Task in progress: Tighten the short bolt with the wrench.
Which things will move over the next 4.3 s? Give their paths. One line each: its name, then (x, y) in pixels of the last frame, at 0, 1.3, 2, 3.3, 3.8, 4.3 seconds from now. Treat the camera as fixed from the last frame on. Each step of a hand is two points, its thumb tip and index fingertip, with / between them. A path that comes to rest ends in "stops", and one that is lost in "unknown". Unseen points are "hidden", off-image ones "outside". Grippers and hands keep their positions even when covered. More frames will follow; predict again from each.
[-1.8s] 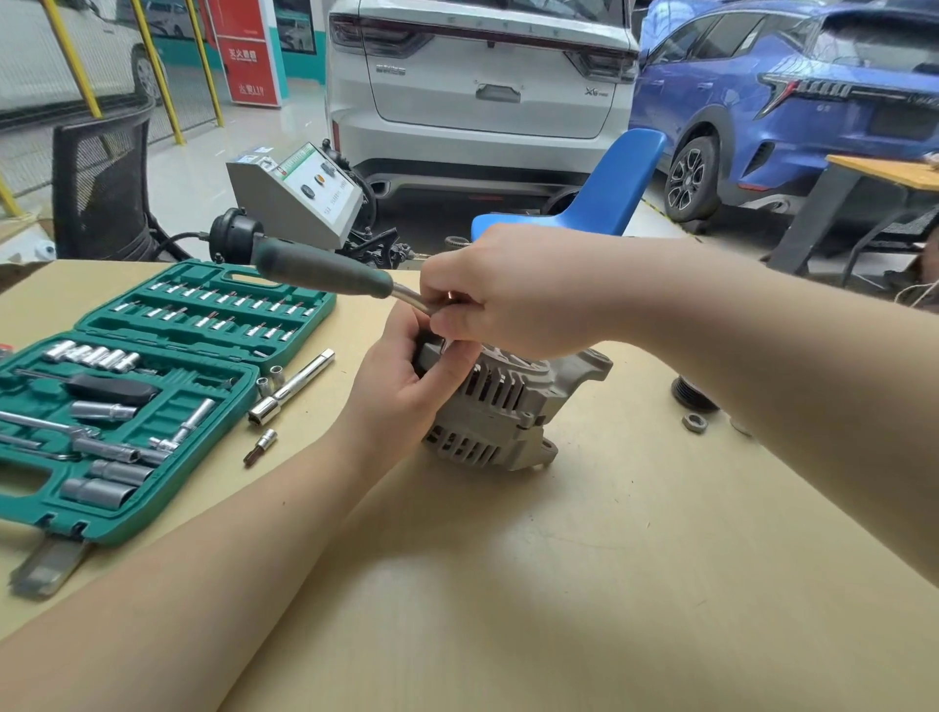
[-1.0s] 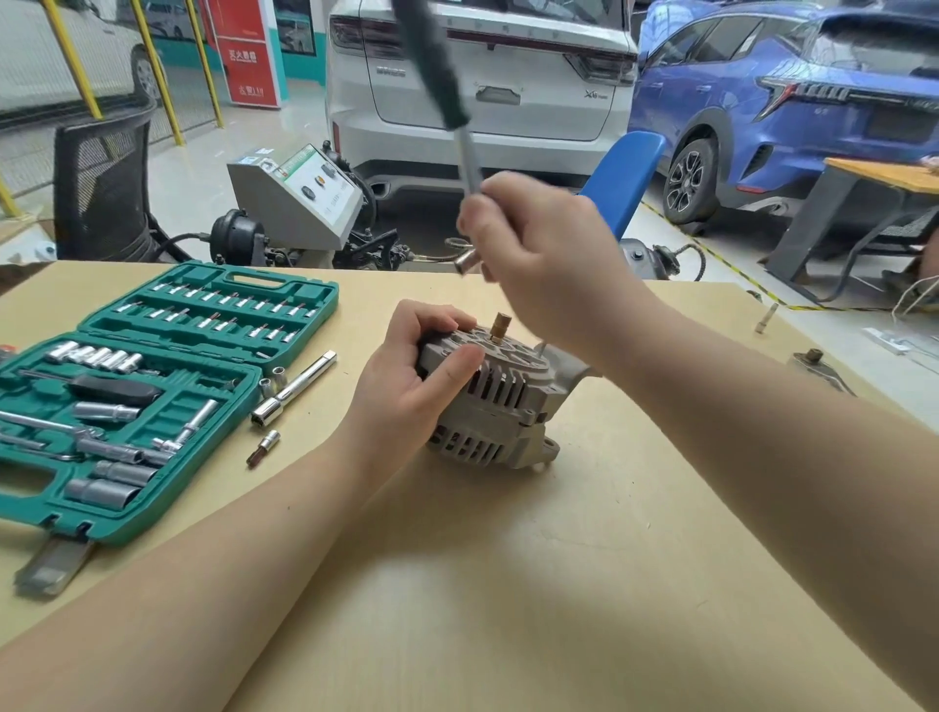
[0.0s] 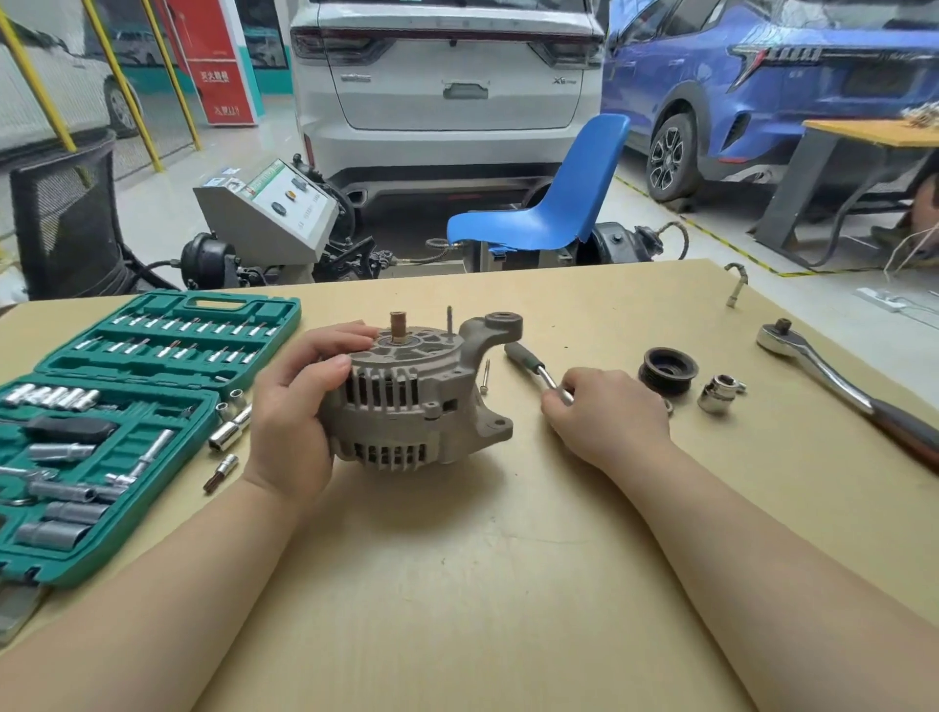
grey metal generator (alternator): (411, 396) (371, 403) (395, 375) (448, 378) stops
left hand: (338, 367)/(368, 349) (276, 369)/(317, 360) (299, 363)/(321, 325) unknown
right hand: (555, 388)/(570, 402) (461, 372)/(449, 400) (411, 303)/(415, 332) unknown

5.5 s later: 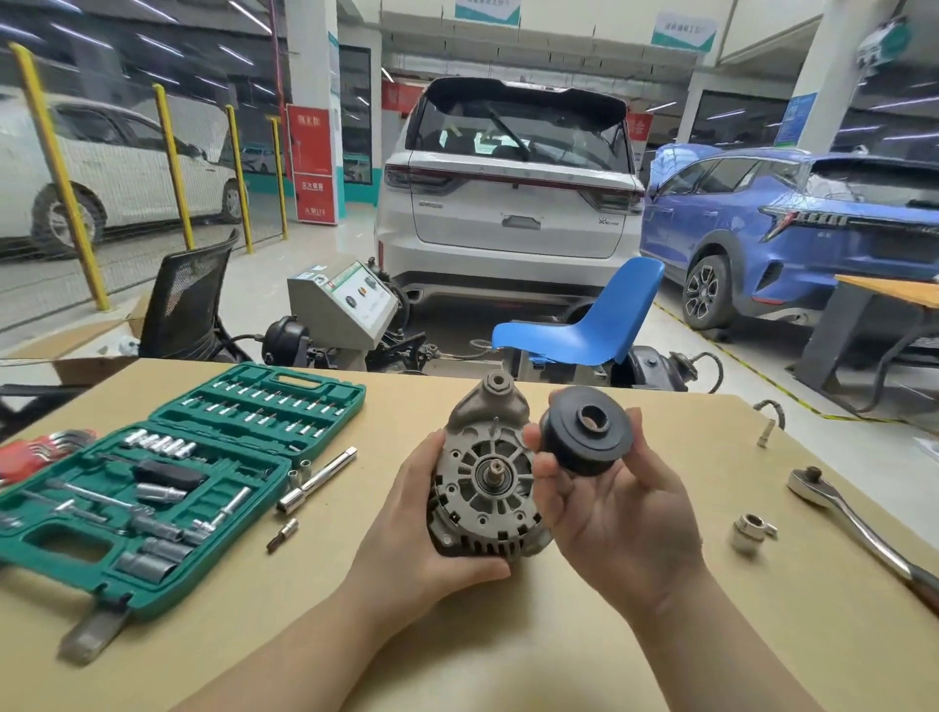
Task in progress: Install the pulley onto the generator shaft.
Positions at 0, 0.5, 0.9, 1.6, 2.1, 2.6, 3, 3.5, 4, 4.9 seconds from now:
black grooved pulley: (587, 430) (555, 451) (511, 467) (516, 464) (515, 465) (507, 466) stops
left hand: (513, 584)/(449, 430) (508, 580)/(465, 433) (512, 572)/(466, 434) (509, 571)/(467, 436) (510, 569)/(465, 433) (510, 569)/(465, 433) (509, 569)/(465, 432) (507, 570)/(463, 430) (503, 568)/(460, 432) (506, 576)/(464, 434)
right hand: (623, 404)/(541, 407) (545, 474)/(567, 417) (501, 499)/(517, 425) (503, 497)/(534, 431) (499, 497)/(533, 429) (500, 489)/(510, 456) (504, 468)/(505, 458) (515, 467)/(526, 469) (496, 458)/(516, 467) (681, 536)/(673, 531)

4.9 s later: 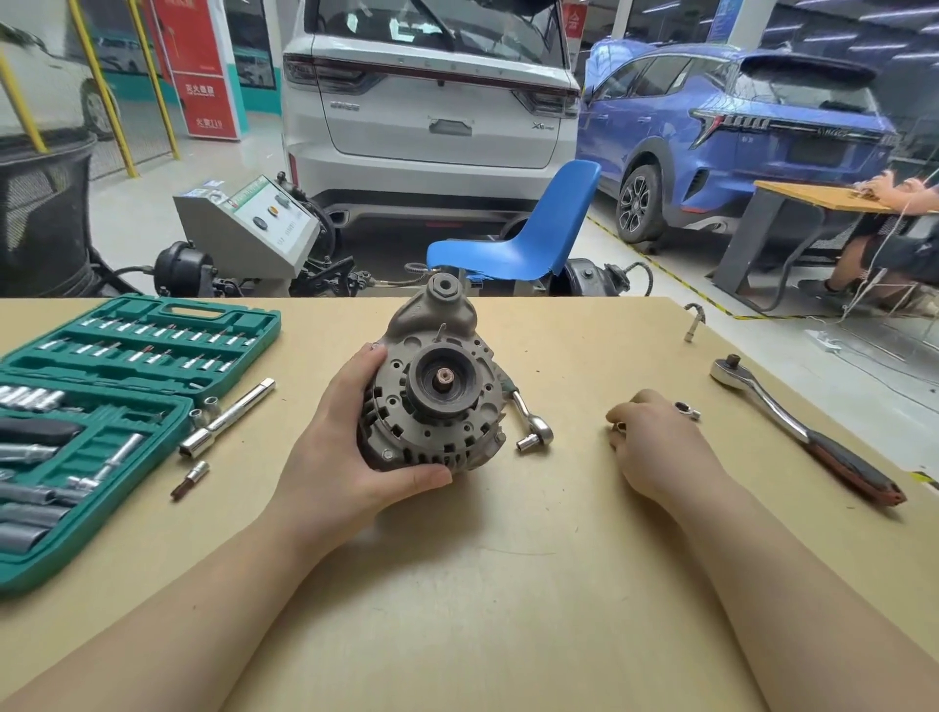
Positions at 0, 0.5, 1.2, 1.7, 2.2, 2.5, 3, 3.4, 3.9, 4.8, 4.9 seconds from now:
steel hex nut: (618, 427) (506, 357) (439, 371) stops
right hand: (620, 428)/(613, 425) (513, 366)/(508, 334) (439, 374)/(445, 366) (422, 361)/(461, 363) (435, 366)/(452, 359) (437, 366)/(447, 355) (431, 366)/(448, 356) (421, 362)/(451, 367) (422, 359)/(448, 365) (434, 364)/(454, 372) (444, 358)/(455, 367)

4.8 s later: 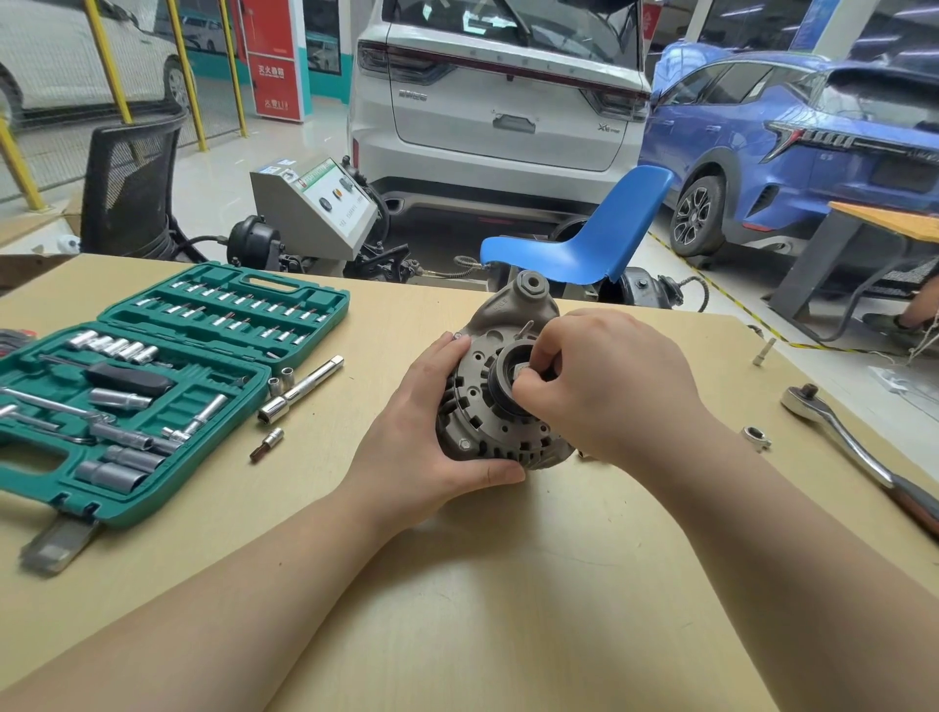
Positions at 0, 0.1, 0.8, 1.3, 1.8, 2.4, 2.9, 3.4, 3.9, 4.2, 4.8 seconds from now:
large silver socket: (753, 439) (753, 439) (753, 439) (753, 439) (717, 421) (692, 408) (536, 371) stops
right hand: (521, 360)/(537, 371) (532, 355)/(541, 366) (599, 372)/(586, 371) (534, 397)/(531, 369) (706, 408)/(717, 393) (696, 402)/(692, 394) (551, 379)/(526, 349) (511, 364)/(547, 351) (510, 373)/(524, 330) (506, 360)/(547, 347) (515, 368)/(561, 374)

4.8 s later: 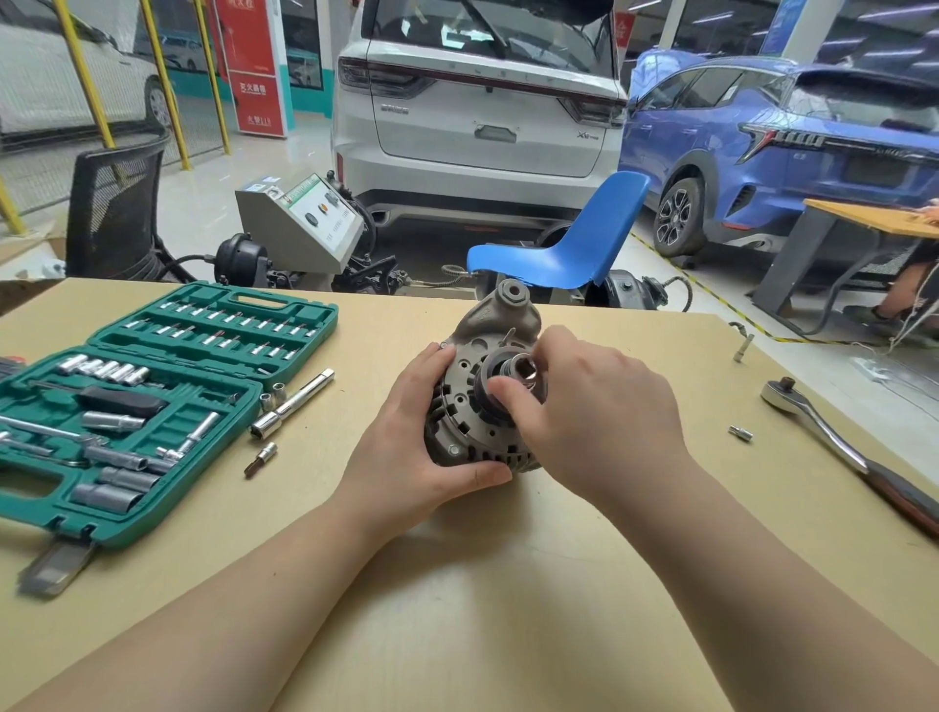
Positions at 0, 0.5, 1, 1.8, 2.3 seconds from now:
large silver socket: (519, 370) (519, 370) (516, 371) (616, 410) (647, 420)
right hand: (498, 374)/(543, 378) (495, 376)/(534, 358) (506, 377)/(519, 362) (605, 402)/(612, 408) (636, 419)/(642, 402)

